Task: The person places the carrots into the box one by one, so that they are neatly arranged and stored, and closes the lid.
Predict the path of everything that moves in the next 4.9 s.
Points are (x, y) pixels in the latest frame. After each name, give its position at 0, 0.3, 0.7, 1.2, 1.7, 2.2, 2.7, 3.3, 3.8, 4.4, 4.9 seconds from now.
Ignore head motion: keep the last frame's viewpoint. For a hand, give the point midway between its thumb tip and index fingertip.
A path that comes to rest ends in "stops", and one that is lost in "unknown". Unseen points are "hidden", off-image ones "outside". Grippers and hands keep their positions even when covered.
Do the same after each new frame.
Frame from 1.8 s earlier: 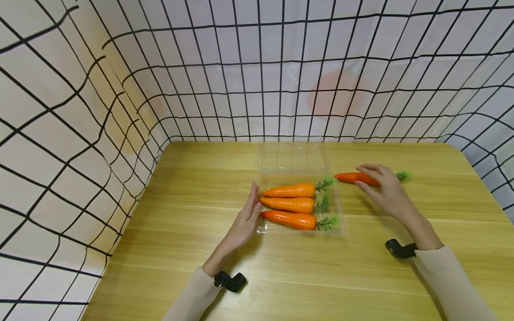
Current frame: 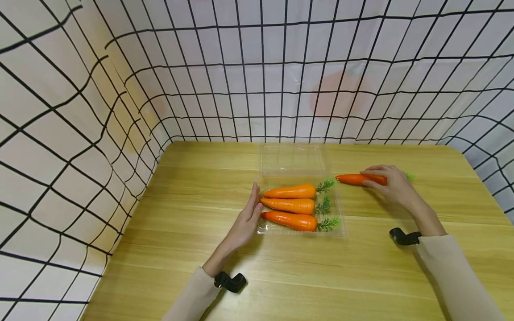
orange carrot with green leaves: (368, 180) (368, 180) (368, 181) (369, 182) (370, 180) (360, 174) (331, 182) (302, 193) (294, 195) stops
right hand: (365, 178) (365, 179) (366, 179) (369, 180) (371, 178) (361, 174) (334, 182) (306, 194) (297, 194) stops

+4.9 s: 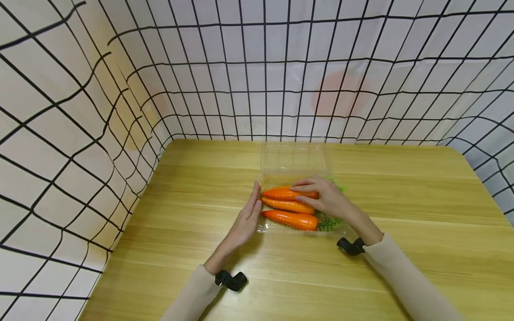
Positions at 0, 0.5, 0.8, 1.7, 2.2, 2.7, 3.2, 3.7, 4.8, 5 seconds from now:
clear plastic box with hinged lid: (300, 189) (300, 189) (300, 189) (300, 189) (300, 189) (300, 189) (300, 189) (298, 191) (300, 180) (302, 179)
left hand: (262, 189) (263, 190) (262, 191) (261, 192) (258, 191) (250, 173) (255, 158) (257, 153) (256, 138) (255, 135)
right hand: (296, 194) (298, 191) (309, 187) (335, 174) (342, 170) (341, 164) (338, 158) (333, 158) (338, 151) (342, 149)

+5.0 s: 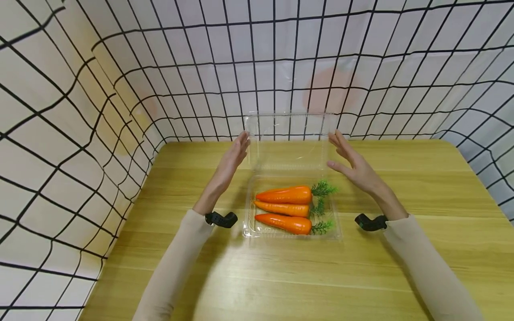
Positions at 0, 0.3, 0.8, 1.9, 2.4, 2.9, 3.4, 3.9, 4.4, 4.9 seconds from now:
clear plastic box with hinged lid: (291, 179) (291, 180) (291, 187) (292, 199) (292, 197) (292, 193) (292, 191) stops
left hand: (246, 135) (242, 136) (238, 151) (240, 180) (249, 188) unknown
right hand: (334, 147) (339, 146) (346, 158) (352, 184) (349, 189) (341, 195) (337, 200) stops

